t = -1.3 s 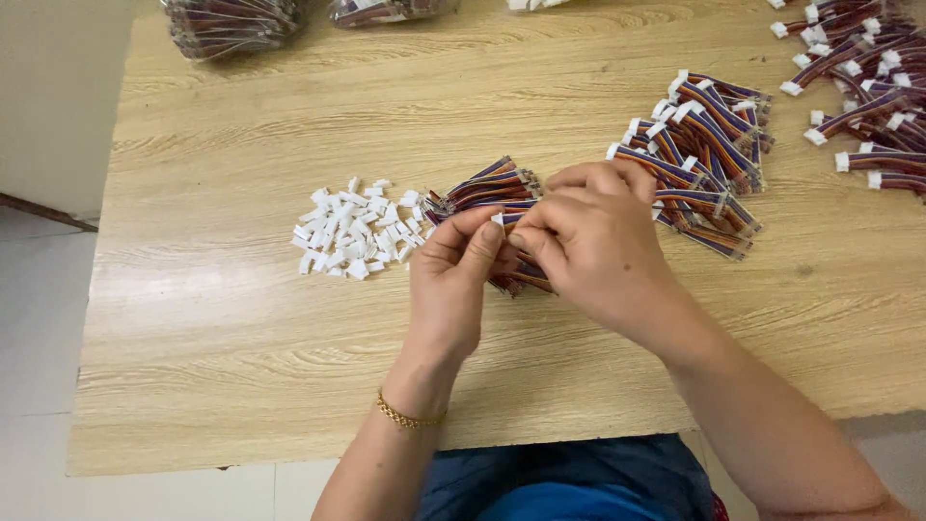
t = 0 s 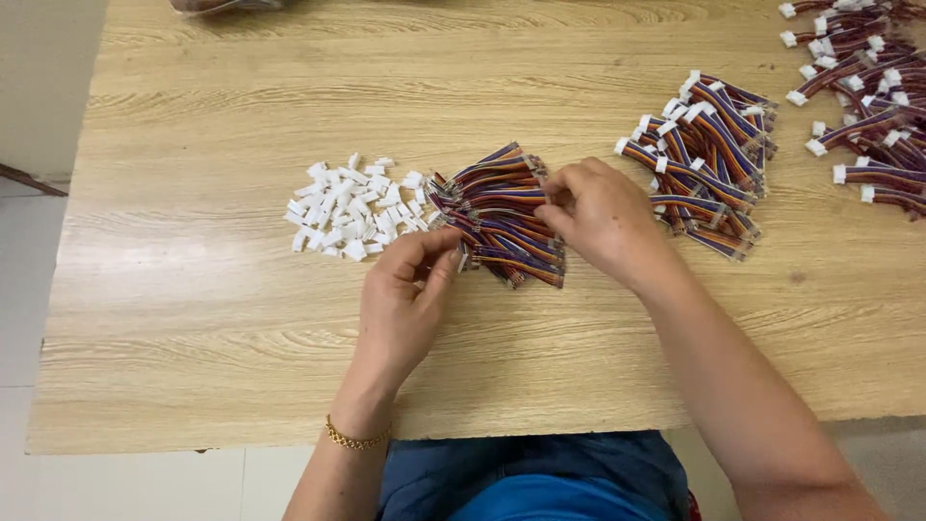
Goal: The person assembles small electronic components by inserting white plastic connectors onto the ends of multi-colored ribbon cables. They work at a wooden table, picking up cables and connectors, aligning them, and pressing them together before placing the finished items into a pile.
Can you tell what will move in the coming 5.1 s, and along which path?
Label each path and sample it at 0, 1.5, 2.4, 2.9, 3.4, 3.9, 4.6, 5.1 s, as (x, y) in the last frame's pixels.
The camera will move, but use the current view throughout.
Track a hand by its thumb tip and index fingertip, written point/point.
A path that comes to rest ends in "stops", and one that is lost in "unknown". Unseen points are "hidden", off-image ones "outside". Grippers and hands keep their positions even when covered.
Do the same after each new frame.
multi-colored ribbon cable: hidden (552, 216) (562, 233) (554, 267) (539, 315) (556, 287) (569, 269) (580, 270)
small white plastic connector: (463, 258) hidden hidden hidden (454, 262) (458, 260) (461, 250) (502, 254)
left hand: (454, 252)/(459, 236) (538, 243)/(550, 243) (517, 251)/(517, 277) (524, 276)/(519, 281) (500, 326)/(498, 326) (477, 265)/(453, 255) (480, 255)/(468, 238) (485, 251)/(493, 244)
right hand: (543, 216)/(549, 193) (569, 201)/(571, 188) (606, 216)/(601, 169) (539, 279)/(541, 271) (519, 325)/(517, 321) (530, 289)/(530, 291) (539, 267)/(533, 278) (551, 264)/(546, 279)

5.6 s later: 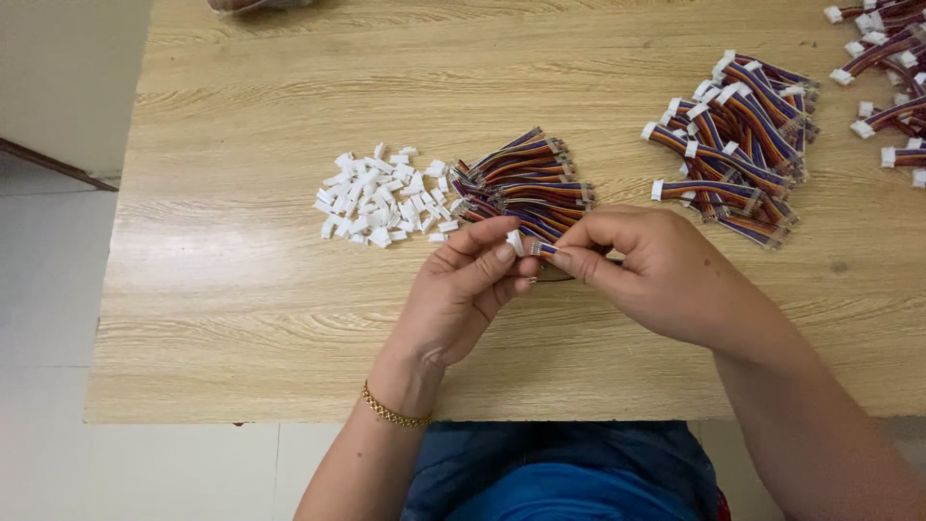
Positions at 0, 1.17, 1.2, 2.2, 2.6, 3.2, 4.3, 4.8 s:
small white plastic connector: (515, 242) (521, 252) (522, 252) (521, 250) (522, 245) (533, 243) stops
left hand: (508, 255)/(513, 225) (512, 253)/(521, 233) (512, 253)/(521, 234) (512, 252)/(516, 234) (513, 247)/(517, 228) (524, 247)/(526, 230) (526, 245)/(531, 227) (526, 246)/(533, 226)
right hand: (558, 260)/(555, 265) (556, 264)/(556, 268) (557, 264)/(557, 267) (552, 255)/(559, 261) (552, 253)/(559, 258) (562, 249)/(567, 252) stops

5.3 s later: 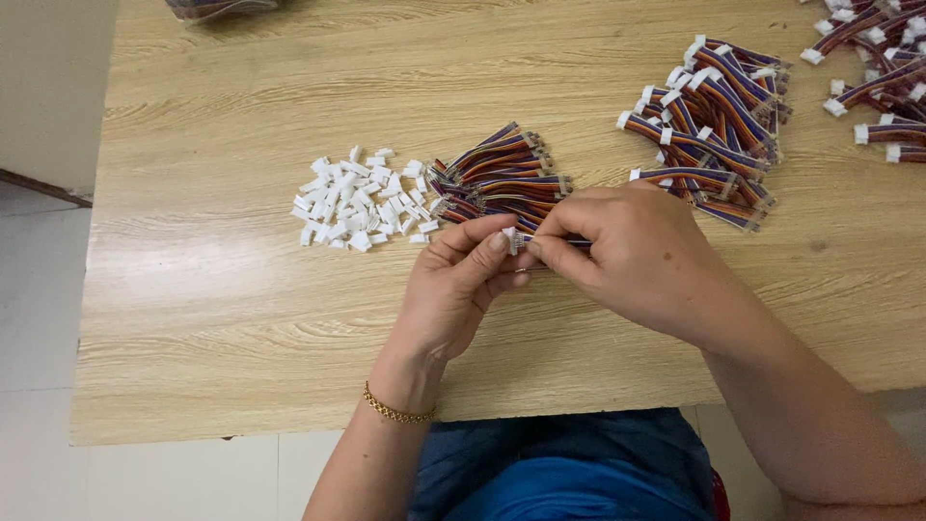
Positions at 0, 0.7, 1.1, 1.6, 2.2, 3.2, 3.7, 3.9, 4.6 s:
small white plastic connector: (511, 240) (508, 240) (511, 241) (512, 242) (508, 233) (508, 235) (511, 227) (512, 225) (508, 217)
right hand: (539, 240)/(550, 254) (537, 240)/(543, 249) (538, 242)/(555, 254) (532, 243)/(553, 252) (532, 232)/(545, 241) (529, 235)/(552, 241) (535, 229)/(541, 227) (533, 229)/(541, 228) (523, 228)/(544, 229)

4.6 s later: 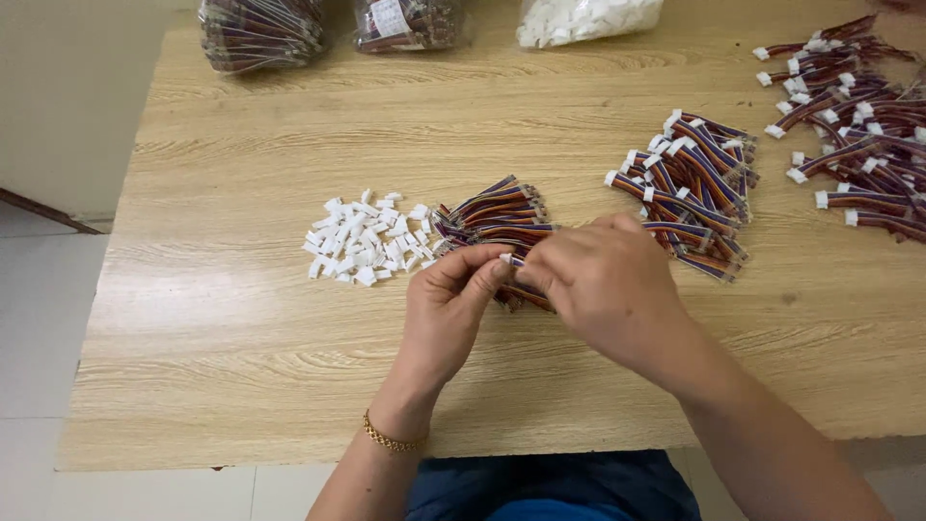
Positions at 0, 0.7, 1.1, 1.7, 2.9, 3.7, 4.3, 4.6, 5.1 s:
multi-colored ribbon cable: (558, 271) (560, 268) (550, 237) (546, 249) (545, 257) stops
small white plastic connector: (506, 259) (509, 261) (499, 230) (495, 239) (496, 249) (491, 257) stops
left hand: (504, 267)/(508, 254) (507, 268)/(511, 257) (458, 231)/(475, 217) (491, 262)/(497, 256) (475, 256)/(475, 235) (483, 256)/(492, 241) stops
right hand: (520, 270)/(539, 271) (521, 259)/(547, 275) (547, 248)/(546, 256) (544, 257)/(544, 266) (515, 267)/(531, 269) stops

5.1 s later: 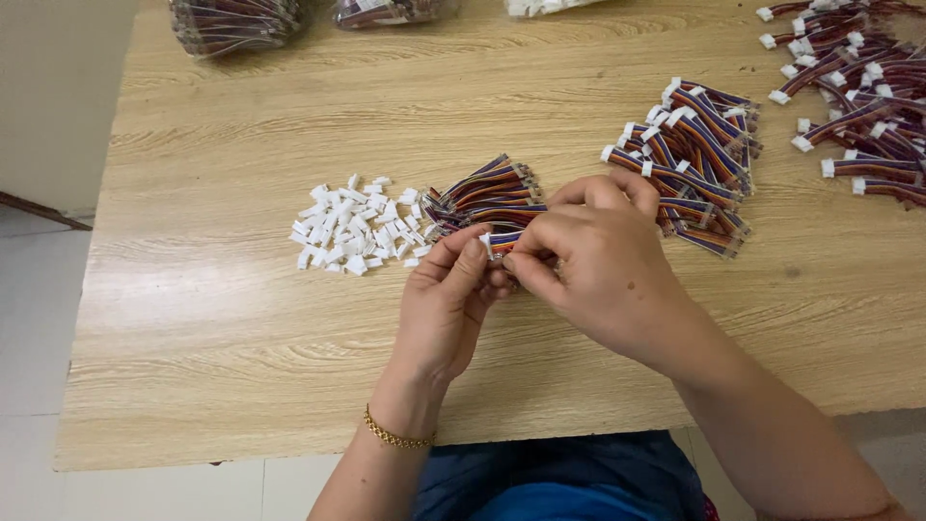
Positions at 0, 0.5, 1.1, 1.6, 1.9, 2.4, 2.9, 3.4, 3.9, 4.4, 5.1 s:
multi-colored ribbon cable: (535, 237) (537, 239) (537, 239) (540, 239) (541, 241) (539, 238) (617, 167) (658, 160) stops
small white plastic connector: (486, 245) (488, 247) (488, 248) (492, 247) (495, 248) (488, 241) (567, 157) (610, 164) stops
multi-colored ribbon cable: hidden hidden hidden hidden hidden hidden hidden hidden (507, 217) (513, 181) (519, 247)
left hand: (479, 247)/(485, 230) (479, 252)/(483, 237) (482, 254)/(488, 238) (488, 254)/(492, 238) (491, 254)/(495, 240) (489, 249)/(490, 235) (443, 230)/(445, 209) (417, 249)/(418, 232) (448, 254)/(452, 241) (454, 250)/(436, 201) (510, 257)/(520, 266)
right hand: (511, 254)/(526, 262) (509, 256)/(530, 267) (510, 256)/(531, 263) (511, 252)/(529, 261) (510, 255)/(522, 260) (501, 255)/(516, 264) (650, 171)/(646, 159) (550, 237)/(550, 206) (539, 237)/(548, 208) (558, 199)/(566, 160) (543, 249)/(531, 203)

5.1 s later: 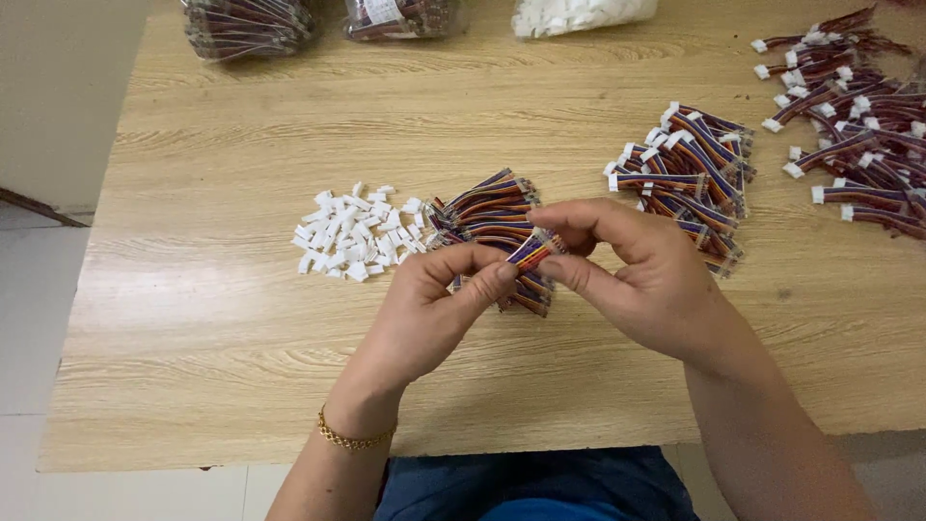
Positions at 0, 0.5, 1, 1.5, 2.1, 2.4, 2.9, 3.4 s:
left hand: (512, 270)/(521, 279) (518, 277)/(530, 280) (516, 276)/(531, 274) (518, 283)/(527, 290) (518, 284)/(520, 301) (520, 285)/(524, 298) (495, 279)/(500, 289) (507, 289)/(506, 295)
right hand: (545, 264)/(535, 218) (546, 256)/(532, 220) (549, 252)/(533, 218) (548, 257)/(531, 224) (545, 267)/(527, 231) (553, 263)/(539, 231) (581, 250)/(564, 212) (527, 280)/(530, 280)

